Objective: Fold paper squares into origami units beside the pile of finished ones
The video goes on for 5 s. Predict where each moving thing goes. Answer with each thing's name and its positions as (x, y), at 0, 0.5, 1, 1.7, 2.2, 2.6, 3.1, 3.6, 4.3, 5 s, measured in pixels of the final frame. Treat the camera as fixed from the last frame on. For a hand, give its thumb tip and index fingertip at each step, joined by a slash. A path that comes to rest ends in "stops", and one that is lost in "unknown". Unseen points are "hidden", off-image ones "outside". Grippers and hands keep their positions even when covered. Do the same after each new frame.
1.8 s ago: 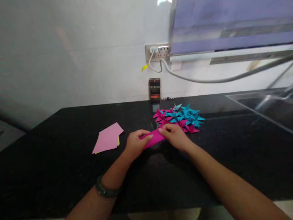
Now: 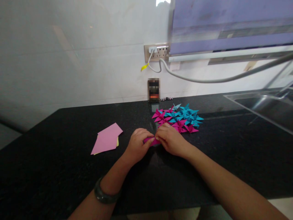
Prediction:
magenta origami paper sheet: (153, 141) (158, 134) (149, 134) (149, 134) (157, 135) (156, 137) (155, 136) (157, 142) stops
left hand: (154, 139)/(155, 137) (142, 131)/(144, 128) (143, 132)/(144, 135) (148, 131)/(150, 130) (153, 135)/(156, 134) (155, 136)/(157, 135) (153, 134)/(155, 134) (155, 138)/(158, 140) (158, 142)/(157, 145) (154, 140)/(155, 144)
right hand: (158, 137)/(158, 141) (163, 131)/(163, 135) (165, 128)/(165, 131) (154, 142)/(151, 142) (156, 133)/(159, 133) (155, 135)/(159, 135) (157, 131)/(157, 134) (156, 135)/(155, 137) (157, 136)/(157, 140) (156, 136)/(157, 140)

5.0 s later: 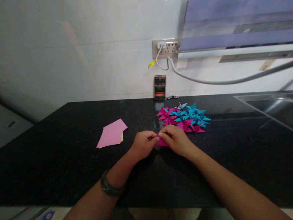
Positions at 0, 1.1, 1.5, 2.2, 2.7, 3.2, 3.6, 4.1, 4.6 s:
magenta origami paper sheet: (162, 141) (160, 130) (155, 129) (162, 138) (157, 128) (157, 129) (157, 130) (156, 132) (159, 137)
left hand: (159, 138)/(159, 141) (157, 132)/(157, 135) (152, 129)/(151, 134) (160, 135)/(157, 139) (154, 128)/(155, 129) (152, 130)/(154, 127) (152, 130)/(154, 127) (152, 132)/(153, 128) (160, 137)/(159, 136)
right hand: (161, 134)/(161, 138) (154, 138)/(157, 136) (159, 132)/(164, 133) (159, 132)/(160, 132) (161, 129)/(160, 130) (160, 131)/(159, 131) (160, 131)/(159, 132) (158, 136)/(156, 132) (163, 131)/(161, 135)

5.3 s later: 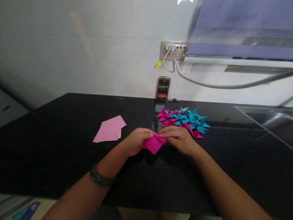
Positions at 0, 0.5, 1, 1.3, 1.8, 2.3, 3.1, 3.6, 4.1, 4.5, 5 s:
magenta origami paper sheet: (155, 143) (154, 145) (155, 140) (155, 142) (159, 142) (160, 136) (154, 134) (159, 138) (158, 139) (153, 140) (152, 138)
left hand: (156, 136)/(159, 137) (158, 136)/(157, 139) (157, 133)/(154, 136) (159, 136)/(155, 140) (159, 138)/(160, 141) (157, 133)/(160, 135) (153, 129)/(148, 136) (154, 137)/(157, 133) (157, 134)/(156, 136) (153, 133)/(153, 134) (154, 132)/(154, 130)
right hand: (166, 136)/(158, 137) (167, 139)/(158, 141) (159, 135)/(163, 138) (158, 137)/(163, 140) (157, 137)/(161, 136) (164, 127)/(165, 133) (164, 140)/(155, 136) (162, 130)/(162, 128) (162, 132)/(160, 131) (159, 140)/(153, 137) (160, 139)/(153, 133)

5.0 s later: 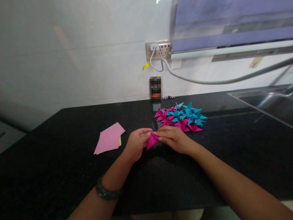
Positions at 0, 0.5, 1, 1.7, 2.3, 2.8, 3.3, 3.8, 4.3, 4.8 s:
magenta origami paper sheet: (152, 140) (157, 139) (152, 141) (153, 142) (153, 143) (153, 144) (157, 137) (159, 135) (156, 133) (156, 134)
left hand: (153, 133)/(152, 132) (155, 134)/(155, 136) (153, 133)/(153, 135) (153, 135)/(153, 136) (154, 133)/(152, 137) (156, 136)/(155, 137) (154, 133)/(152, 136) (156, 135)/(153, 138) (153, 131)/(152, 135) (153, 131)/(153, 135)
right hand: (160, 139)/(151, 135) (162, 131)/(157, 130) (160, 140)/(152, 140) (165, 139)/(156, 141) (166, 141)/(154, 144) (157, 139)/(159, 143) (162, 129)/(164, 133) (157, 134)/(164, 137) (160, 130)/(158, 133) (158, 134)/(157, 133)

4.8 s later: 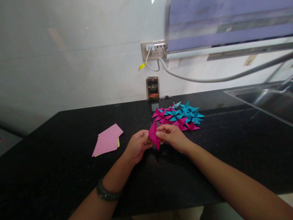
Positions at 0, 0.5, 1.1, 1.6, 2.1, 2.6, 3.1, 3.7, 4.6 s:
magenta origami paper sheet: (154, 134) (155, 133) (160, 135) (160, 140) (161, 141) (155, 135) (156, 135) (156, 141) (155, 137)
left hand: (151, 131)/(151, 135) (151, 132)/(150, 135) (156, 135)/(156, 140) (156, 136)/(157, 144) (157, 137)/(157, 146) (150, 132)/(150, 137) (155, 135)/(154, 139) (153, 134)/(150, 143) (157, 137)/(157, 137)
right hand: (156, 134)/(155, 133) (157, 133)/(157, 132) (160, 137)/(158, 138) (163, 138)/(155, 137) (158, 142)/(154, 132) (160, 125)/(160, 134) (155, 139)/(159, 138) (156, 139)/(158, 141) (157, 134)/(161, 139)

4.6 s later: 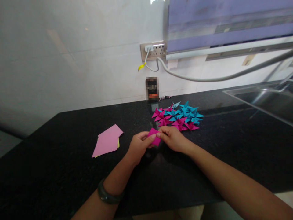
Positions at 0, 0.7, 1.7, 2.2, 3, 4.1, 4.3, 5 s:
magenta origami paper sheet: (155, 137) (152, 135) (153, 138) (153, 137) (152, 139) (151, 138) (154, 141) (150, 132)
left hand: (157, 137)/(156, 137) (149, 131)/(147, 131) (150, 134)/(151, 130) (150, 134)/(151, 130) (150, 134)/(152, 133) (149, 130)/(149, 134) (156, 136)/(151, 137) (150, 132)/(152, 133)
right hand: (156, 134)/(161, 139) (156, 134)/(159, 131) (159, 138)/(150, 136) (158, 135)/(150, 133) (157, 140)/(150, 139) (154, 140)/(159, 142) (156, 141)/(161, 142) (157, 134)/(156, 126)

